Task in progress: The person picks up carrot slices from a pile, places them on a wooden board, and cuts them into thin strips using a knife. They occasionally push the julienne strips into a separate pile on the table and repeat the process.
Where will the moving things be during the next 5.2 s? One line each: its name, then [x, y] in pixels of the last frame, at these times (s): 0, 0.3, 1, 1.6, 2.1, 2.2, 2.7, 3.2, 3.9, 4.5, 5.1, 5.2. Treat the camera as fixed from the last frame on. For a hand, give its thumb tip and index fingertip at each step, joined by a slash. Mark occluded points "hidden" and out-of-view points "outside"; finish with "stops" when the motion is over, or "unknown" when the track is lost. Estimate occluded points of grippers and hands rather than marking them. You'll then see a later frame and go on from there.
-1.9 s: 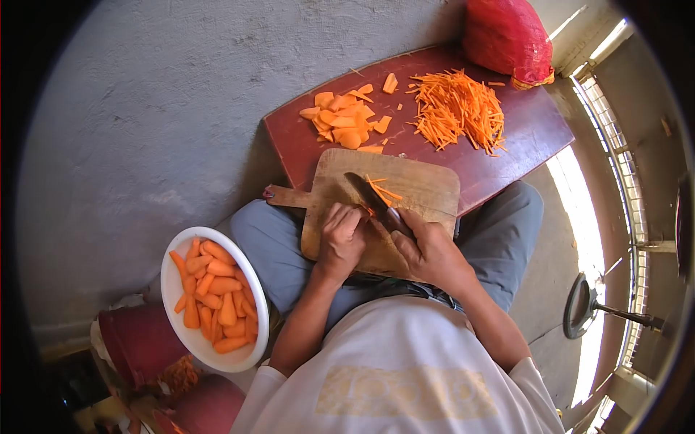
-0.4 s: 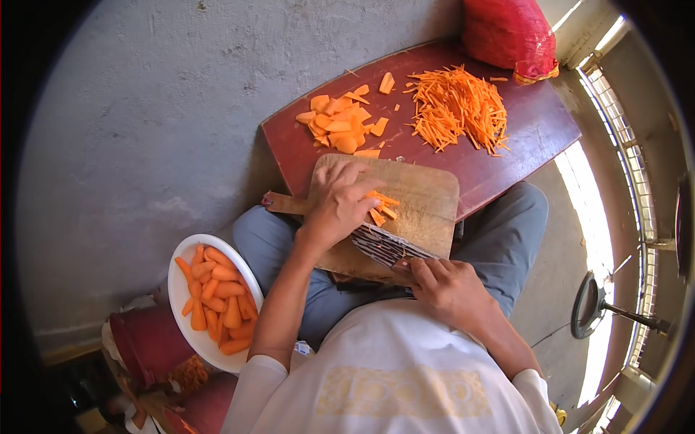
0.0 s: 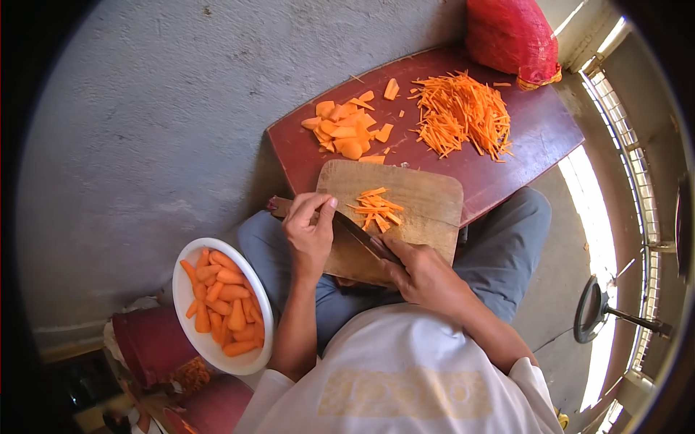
kitchen knife with broad blade: [364, 237] [424, 151] [414, 188] [412, 189] [414, 200] [411, 211] [413, 218] [412, 220] [408, 216] [415, 214] [396, 221] [394, 221]
small stack of carrot slices: hidden hidden hidden [339, 123] [360, 188] [369, 203] [375, 213] [378, 217] [379, 218] [378, 215] stops
left hand: [332, 200]/[327, 198] [339, 212]/[334, 206] [349, 138]/[339, 114] [343, 133]/[336, 110] [361, 181]/[354, 165] [367, 196]/[362, 180] [363, 211]/[358, 201] [361, 218]/[376, 199] [372, 227]/[378, 212] [388, 242]/[388, 236] [374, 227]/[371, 215] [377, 230]/[374, 220]
right hand: [387, 266]/[382, 243] [447, 178]/[444, 164] [438, 194]/[425, 184] [434, 196]/[422, 186] [433, 206]/[421, 197] [433, 218]/[421, 209] [431, 233]/[423, 217] [436, 234]/[424, 220] [432, 236]/[426, 219] [438, 230]/[431, 215] [417, 257]/[416, 229] [416, 258]/[414, 229]

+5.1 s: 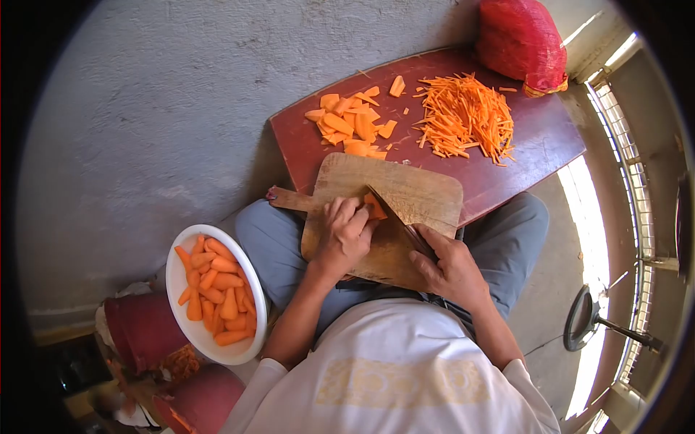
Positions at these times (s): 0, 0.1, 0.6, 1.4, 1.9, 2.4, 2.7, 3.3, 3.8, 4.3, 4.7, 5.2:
kitchen knife with broad blade: [395, 217] [394, 217] [392, 223] [382, 216] [382, 225] [371, 213] [368, 212] [376, 228] [367, 218] [366, 222] [376, 217] [398, 193]
small stack of carrot slices: [375, 207] [375, 208] [374, 205] [377, 211] [378, 213] [375, 209] [375, 209] [375, 215] [374, 212] [374, 213] [358, 223] [339, 224]
left hand: [373, 222]/[370, 210] [375, 225]/[373, 215] [377, 226]/[381, 216] [365, 232]/[380, 215] [361, 233]/[378, 214] [364, 232]/[375, 215] [362, 232]/[372, 214] [362, 234]/[369, 216] [359, 234]/[369, 214] [356, 224]/[356, 228] [352, 226]/[354, 227] [335, 235]/[332, 224]
right hand: [414, 255]/[415, 226] [413, 256]/[413, 227] [409, 264]/[410, 230] [399, 259]/[400, 233] [400, 262]/[400, 236] [389, 252]/[391, 224] [389, 252]/[386, 223] [395, 265]/[396, 234] [388, 258]/[386, 227] [387, 259]/[386, 233] [391, 251]/[392, 223] [427, 217]/[424, 198]

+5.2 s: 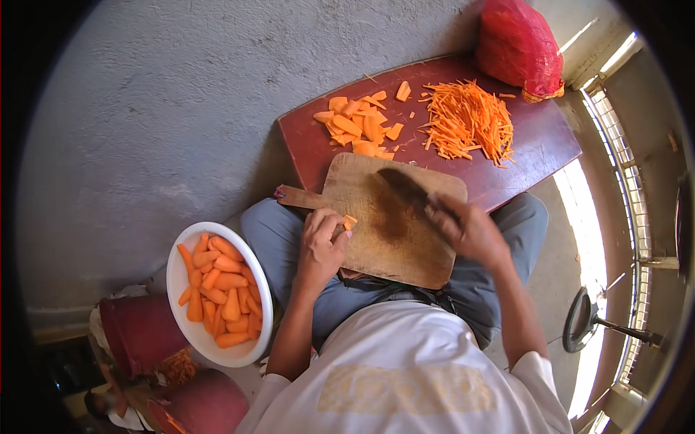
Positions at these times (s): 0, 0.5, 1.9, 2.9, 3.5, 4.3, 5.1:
kitchen knife with broad blade: [408, 190] [399, 207] [375, 208] [436, 165] [430, 188] [430, 204] [413, 212]
small stack of carrot slices: [349, 221] [381, 219] [376, 220] hidden hidden hidden hidden
left hand: [345, 232]/[342, 221] [382, 219]/[384, 215] [370, 226]/[374, 223] [343, 211]/[343, 206] [366, 130]/[375, 116] [382, 213]/[375, 200] [393, 235]/[390, 213]
right hand: [436, 213]/[433, 195] [422, 243]/[421, 217] [395, 249]/[395, 224] [461, 192]/[458, 175] [448, 202]/[438, 186] [448, 228]/[444, 209] [430, 241]/[428, 220]

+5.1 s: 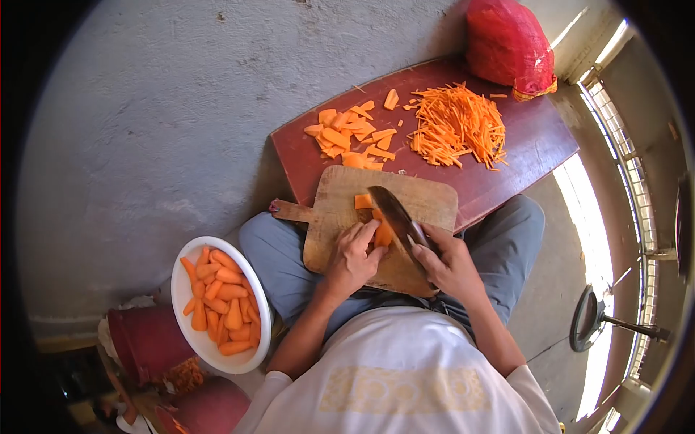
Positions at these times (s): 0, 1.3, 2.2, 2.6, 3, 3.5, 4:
kitchen knife with broad blade: [399, 222] [409, 225] [394, 235] [390, 229] [382, 220] [387, 233] [376, 218]
square carrot slice: [364, 202] [355, 194] [334, 198] stops
left hand: [382, 245]/[378, 223] [352, 201]/[352, 188] [375, 245]/[388, 230] [376, 245]/[386, 230] [373, 243]/[386, 227] stops
right hand: [417, 250]/[415, 229] [427, 255]/[426, 232] [410, 276]/[412, 245] [404, 274]/[405, 244] [399, 263]/[398, 237] [405, 276]/[406, 252] [393, 258]/[394, 235]

